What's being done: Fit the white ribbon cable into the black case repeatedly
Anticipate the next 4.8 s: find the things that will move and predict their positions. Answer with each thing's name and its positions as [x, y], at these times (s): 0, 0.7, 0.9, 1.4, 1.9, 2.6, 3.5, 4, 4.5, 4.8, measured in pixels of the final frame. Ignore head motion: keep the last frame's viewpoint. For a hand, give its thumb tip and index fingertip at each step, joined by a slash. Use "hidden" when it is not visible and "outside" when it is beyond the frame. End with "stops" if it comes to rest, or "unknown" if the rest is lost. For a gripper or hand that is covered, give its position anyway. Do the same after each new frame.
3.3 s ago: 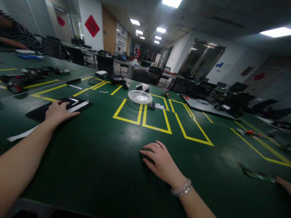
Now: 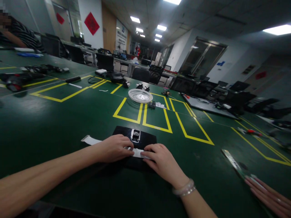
black plastic case: [134, 146] [134, 146] [130, 141] [78, 107] [62, 108] [62, 109] [62, 109] [62, 109] [100, 120] [121, 126]
white ribbon cable: [119, 149] [123, 150] [119, 145] [69, 114] [55, 117] [58, 117] [123, 150] [162, 121] [167, 121] [166, 124]
left hand: [128, 154]/[134, 154] [128, 169]/[139, 145] [126, 160]/[136, 139] [94, 112]/[86, 105] [84, 110]/[72, 105] [83, 111]/[73, 105] [125, 156]/[135, 146] [84, 112]/[71, 106] unknown
right hand: [146, 160]/[141, 155] [147, 155]/[142, 149] [148, 154]/[143, 149] [147, 156]/[143, 152] [147, 156]/[143, 153] [147, 156]/[143, 153] [144, 161]/[140, 152] [169, 134]/[167, 131] [169, 134]/[167, 134] [169, 134]/[168, 134]

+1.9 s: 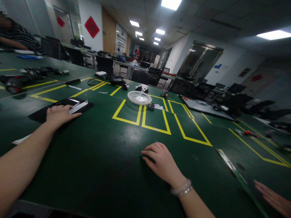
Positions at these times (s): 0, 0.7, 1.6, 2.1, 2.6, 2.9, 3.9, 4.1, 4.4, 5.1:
black plastic case: [61, 110] [62, 111] [62, 111] [62, 111] [99, 122] [120, 128] [134, 149] stops
white ribbon cable: [55, 119] [57, 119] [122, 152] [160, 122] [166, 122] [164, 126] [122, 152] [120, 153] [120, 153] [124, 154]
left hand: [83, 112]/[71, 107] [82, 113]/[72, 107] [124, 157]/[134, 147] [83, 114]/[70, 108] unknown
right hand: [146, 158]/[142, 154] [145, 158]/[142, 154] [142, 162]/[139, 153] [167, 135]/[166, 132] [167, 135]/[165, 135] [167, 135]/[166, 136] [144, 163]/[141, 160] [145, 162]/[140, 160] [143, 165]/[140, 161] [144, 158]/[141, 154]

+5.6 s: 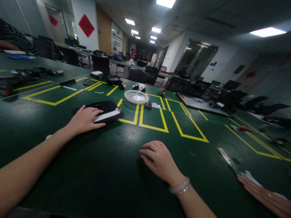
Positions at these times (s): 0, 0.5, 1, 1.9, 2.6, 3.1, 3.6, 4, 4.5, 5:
black plastic case: [98, 113] [47, 111] [48, 112] [48, 112] [48, 112] [48, 112] [71, 110] [129, 146] [132, 149] [132, 149]
white ribbon cable: [91, 121] [44, 120] [55, 116] [118, 147] [122, 143] [133, 130] [158, 123] [163, 118] [124, 144] [116, 154]
left hand: [104, 124]/[102, 112] [73, 111]/[58, 106] [74, 113]/[63, 110] [119, 152]/[131, 146] [81, 114]/[69, 109] [73, 113]/[57, 107] [86, 115]/[76, 105] [120, 162]/[132, 138] [126, 168]/[133, 159] [126, 163]/[129, 161]
right hand: [144, 156]/[140, 153] [143, 159]/[140, 155] [143, 159]/[140, 155] [141, 162]/[140, 154] [146, 154]/[142, 146] [149, 145]/[149, 137] [164, 133]/[162, 133] [164, 134]/[163, 130] [145, 159]/[143, 152] [143, 166]/[137, 162]

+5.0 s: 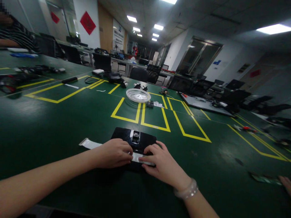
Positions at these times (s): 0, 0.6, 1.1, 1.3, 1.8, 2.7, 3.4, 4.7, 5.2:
black plastic case: [133, 148] [133, 148] [96, 114] [75, 108] [58, 108] [59, 110] [59, 108] [130, 146] [130, 146]
white ribbon cable: [118, 153] [122, 154] [83, 122] [66, 117] [46, 122] [122, 147] [154, 123] [119, 151] [118, 151]
left hand: [128, 161]/[131, 160] [128, 170]/[138, 146] [104, 122]/[101, 113] [91, 113]/[82, 106] [80, 111]/[68, 107] [124, 150]/[133, 141] [76, 112]/[65, 108] [128, 159]/[131, 155] [127, 165]/[132, 156]
right hand: [145, 165]/[139, 161] [145, 155]/[141, 150] [147, 153]/[142, 148] [147, 154]/[142, 150] [146, 155]/[142, 151] [144, 158]/[143, 153] [161, 134]/[160, 133] [145, 158]/[140, 155] [143, 160]/[138, 156]

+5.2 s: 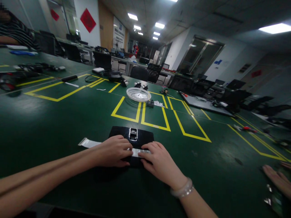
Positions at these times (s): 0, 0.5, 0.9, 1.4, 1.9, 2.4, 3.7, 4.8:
black plastic case: [130, 145] [131, 146] [119, 125] [63, 106] [56, 108] [56, 108] [56, 107] [129, 143]
white ribbon cable: [118, 150] [120, 150] [111, 130] [57, 115] [49, 119] [75, 116] [131, 133] [153, 116]
left hand: [127, 164]/[132, 155] [128, 167]/[137, 141] [120, 139]/[123, 121] [83, 109]/[72, 102] [79, 110]/[68, 107] [86, 114]/[85, 107] [75, 111]/[61, 101] [121, 160]/[134, 143]
right hand: [144, 160]/[138, 155] [145, 155]/[139, 148] [147, 151]/[142, 146] [146, 155]/[141, 150] [146, 155]/[142, 151] [146, 157]/[141, 152] [147, 150]/[145, 139] [159, 136]/[161, 126]

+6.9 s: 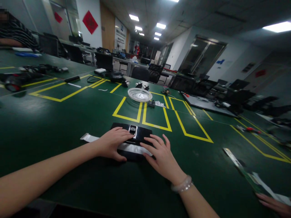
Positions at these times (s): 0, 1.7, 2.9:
black plastic case: [130, 142] [54, 108] [54, 109]
white ribbon cable: [121, 147] [53, 114] [129, 134]
left hand: [124, 159]/[134, 136] [77, 110]/[64, 105] [112, 125]/[113, 114]
right hand: [145, 153]/[140, 145] [147, 154]/[141, 147] [147, 149]/[146, 137]

